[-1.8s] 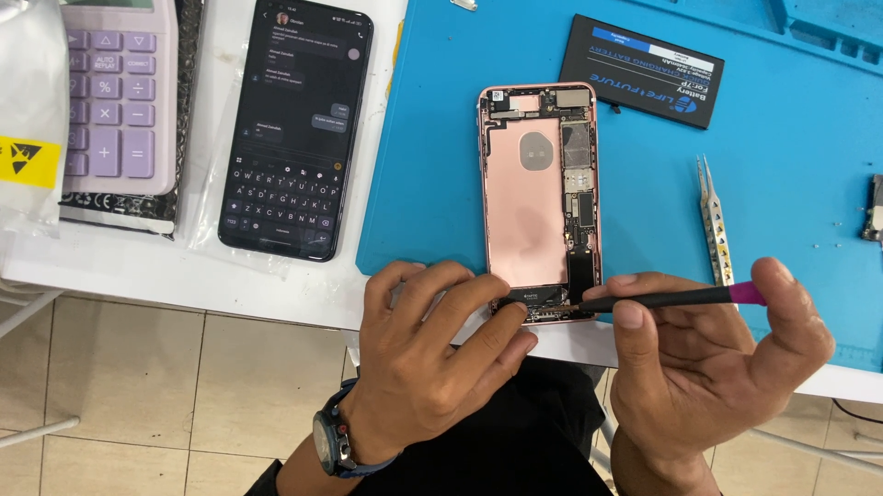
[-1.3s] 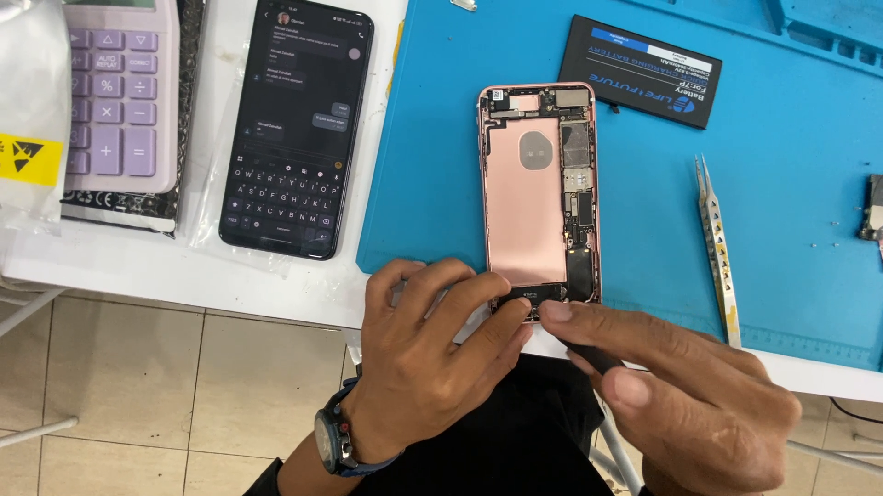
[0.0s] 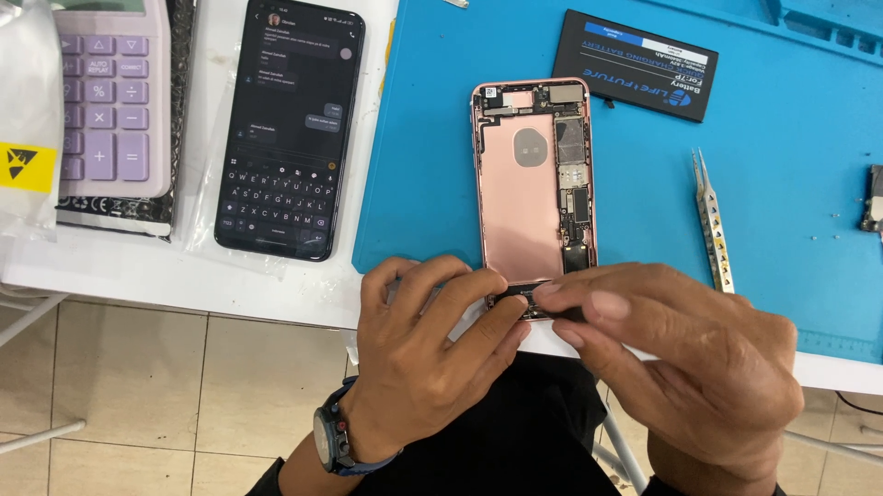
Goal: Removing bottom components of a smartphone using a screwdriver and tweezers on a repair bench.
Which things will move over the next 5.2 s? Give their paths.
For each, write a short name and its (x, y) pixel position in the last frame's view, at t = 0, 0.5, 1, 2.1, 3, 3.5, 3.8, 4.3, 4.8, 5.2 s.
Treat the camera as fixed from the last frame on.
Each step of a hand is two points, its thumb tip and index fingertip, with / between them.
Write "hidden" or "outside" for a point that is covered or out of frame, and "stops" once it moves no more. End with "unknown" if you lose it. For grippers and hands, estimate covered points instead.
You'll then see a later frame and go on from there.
black precision screwdriver with magenta cap: (568, 313) (549, 328) (626, 324) (577, 316) (584, 315) (548, 321) (577, 320) (575, 335) (573, 305) (563, 332)
left hand: (529, 310)/(515, 301) (525, 305)/(521, 303) (525, 299)/(526, 300) (528, 299)/(532, 298) (520, 287)/(523, 293) (521, 293)/(528, 290) (524, 294)/(522, 296) (515, 294)/(521, 297) (521, 295)/(518, 290) (521, 292)/(519, 301)
right hand: (554, 323)/(594, 294) (549, 329)/(555, 316) (580, 337)/(689, 288) (560, 326)/(608, 285) (549, 329)/(634, 296) (546, 345)/(571, 311) (535, 324)/(603, 311) (548, 336)/(579, 327) (557, 331)/(597, 288) (556, 334)/(567, 331)

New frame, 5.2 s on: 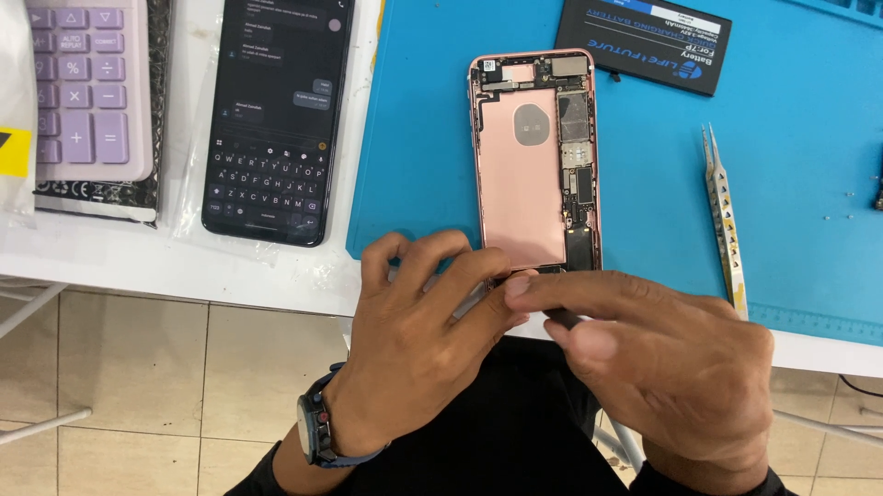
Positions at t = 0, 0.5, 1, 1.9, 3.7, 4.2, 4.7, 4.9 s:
black precision screwdriver with magenta cap: (564, 318) (600, 308) (599, 324) (567, 319) outside outside outside outside
left hand: (521, 276)/(519, 286) (519, 279)/(524, 285) (520, 278)/(527, 289) (516, 277)/(524, 282) (532, 305)/(531, 265) (543, 315)/(534, 266) (562, 336)/(529, 275) (564, 338)/(530, 280)
right hand: (557, 320)/(569, 317) (604, 324)/(769, 353) (590, 346)/(687, 342) (553, 322)/(593, 319) outside outside outside outside

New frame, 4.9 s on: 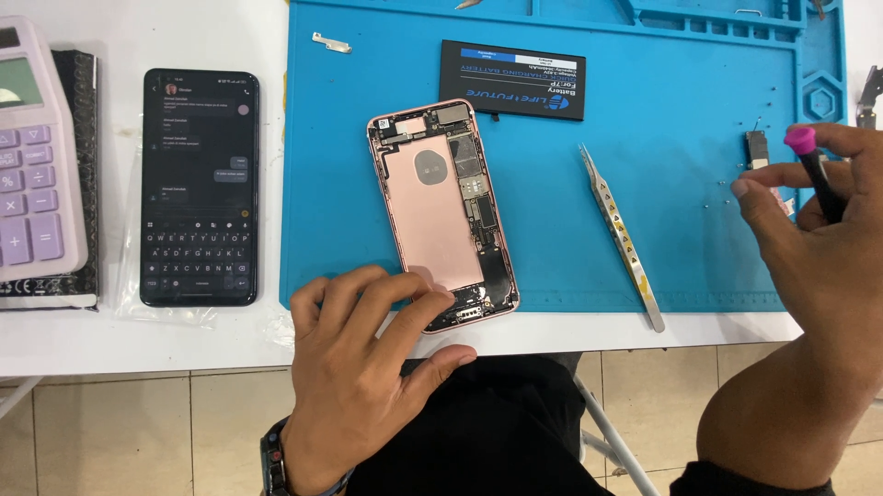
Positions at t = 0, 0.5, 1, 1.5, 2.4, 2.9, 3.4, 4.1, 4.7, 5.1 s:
black precision screwdriver with magenta cap: (820, 179) (777, 164) (721, 266) (577, 277) (645, 326) (625, 334) (622, 336) (575, 334) (559, 334) (514, 343)
opened rose-gold smartphone housing: (443, 215) (438, 217) (425, 225) (417, 218) (437, 215) stops
left hand: (476, 350)/(443, 302) (471, 350)/(440, 305) (482, 351)/(458, 322) (466, 331)/(469, 329) (495, 310)/(468, 316) (497, 311)/(469, 310) (496, 313)/(472, 309) (487, 352)/(445, 319) (454, 305)/(448, 317) (454, 310)/(446, 314)
right hand: (745, 182)/(801, 134) (730, 178)/(768, 137) (638, 297)/(684, 292) (500, 323)/(562, 313) (609, 308)/(697, 321) (593, 321)/(746, 333) (585, 335)/(733, 344) (544, 351)/(648, 359) (529, 347)/(620, 363) (501, 340)/(532, 352)

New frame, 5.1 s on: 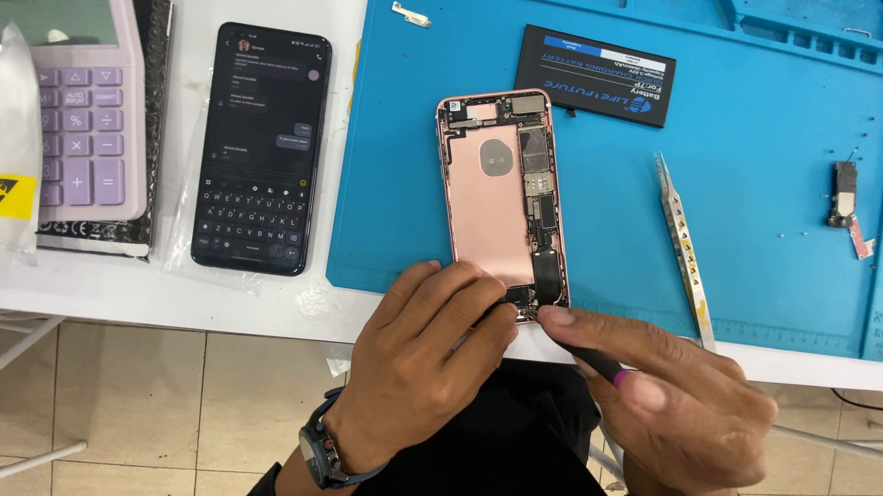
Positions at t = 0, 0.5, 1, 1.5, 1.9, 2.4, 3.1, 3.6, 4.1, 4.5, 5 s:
black precision screwdriver with magenta cap: (590, 357) (564, 336) (582, 330) (560, 330) (564, 332) (570, 334) (563, 333) (566, 327) (566, 330) (818, 324) outside
opened rose-gold smartphone housing: (502, 207) (500, 208) (506, 209) (511, 210) (527, 211) (519, 216) (512, 220) (512, 220) (512, 218) (515, 214) (519, 214)
left hand: (514, 310)/(504, 314) (511, 310)/(505, 311) (516, 310)/(509, 311) (526, 324)/(515, 314) (530, 331)/(526, 306) (533, 331)/(521, 315) (522, 332)/(513, 319) (523, 335)/(514, 315) (528, 333)/(513, 309) (528, 333)/(516, 307) (523, 318)/(530, 312)
right hand: (564, 349)/(631, 373) (537, 358)/(595, 333) (547, 337)/(620, 317) (534, 348)/(583, 325) (540, 347)/(575, 347) (540, 344)/(606, 341) (535, 342)/(598, 331) (545, 346)/(610, 326) (560, 347)/(604, 328) (774, 305)/(842, 312) outside

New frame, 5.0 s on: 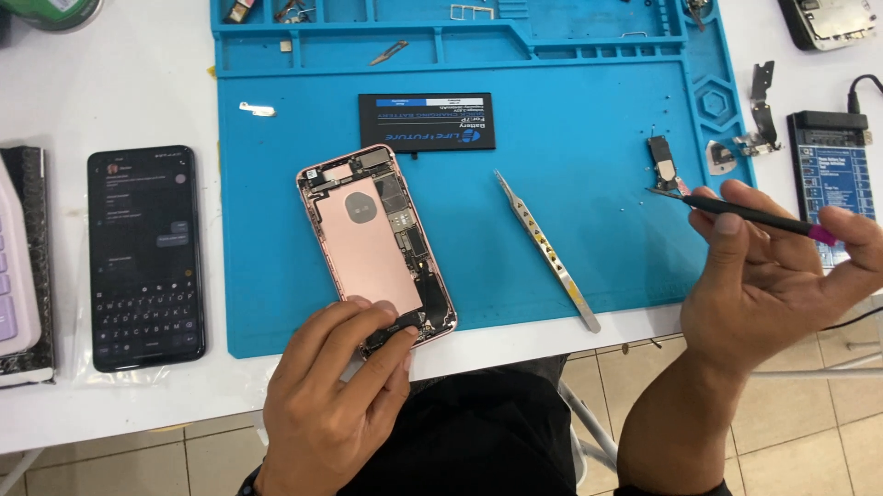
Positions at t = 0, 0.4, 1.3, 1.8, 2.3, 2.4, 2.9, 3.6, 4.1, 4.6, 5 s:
black precision screwdriver with magenta cap: (745, 214) (747, 221) (580, 290) (516, 313) (520, 313) (519, 314) (502, 342) (470, 344) (417, 345) (424, 348) (425, 356)
left hand: (405, 340)/(409, 333) (405, 340)/(410, 332) (421, 343)/(398, 322) (405, 333)/(395, 329) stops
right hand: (736, 207)/(819, 216) (743, 214)/(823, 212) (576, 283)/(652, 262) (510, 310)/(577, 286) (513, 313)/(582, 289) (512, 313)/(580, 288) (492, 349)/(513, 333) (468, 351)/(515, 350) (424, 357)/(410, 343) (431, 365)/(426, 354) (417, 364)/(420, 357)

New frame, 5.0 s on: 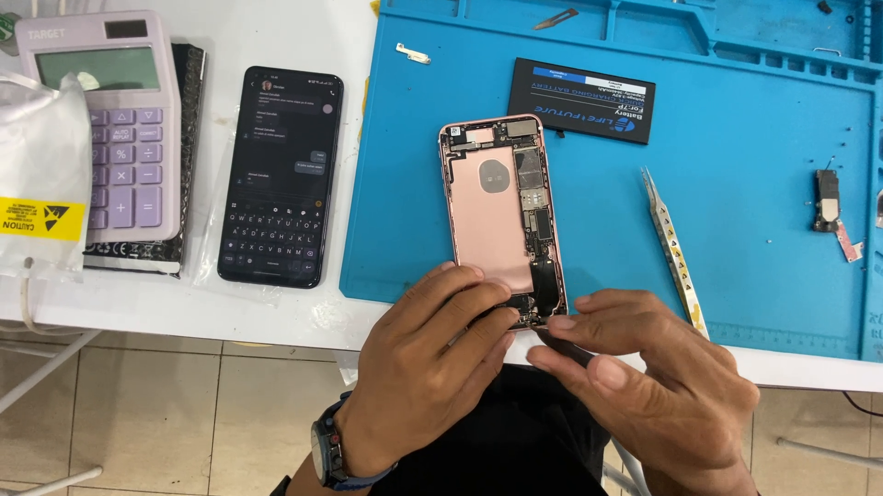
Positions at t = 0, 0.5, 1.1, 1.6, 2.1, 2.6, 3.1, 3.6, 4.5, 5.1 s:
black precision screwdriver with magenta cap: (566, 347) (562, 339) (556, 341) outside outside outside outside (669, 321) (652, 342) (626, 354)
left hand: (514, 326)/(514, 309) (512, 326)/(513, 309) (518, 327)/(516, 309) (522, 324)/(519, 313) (523, 329)/(521, 315) (530, 334)/(519, 314) (527, 335)/(518, 314) (543, 330)/(528, 312) (534, 329)/(516, 323) (531, 355)/(497, 315)
right hand: (537, 351)/(586, 350) (538, 348)/(590, 333) (535, 344)/(580, 343) (864, 264)/outside (870, 259)/outside (876, 253)/outside (878, 263)/outside (642, 324)/(766, 301) (610, 339)/(744, 345) (596, 357)/(701, 381)

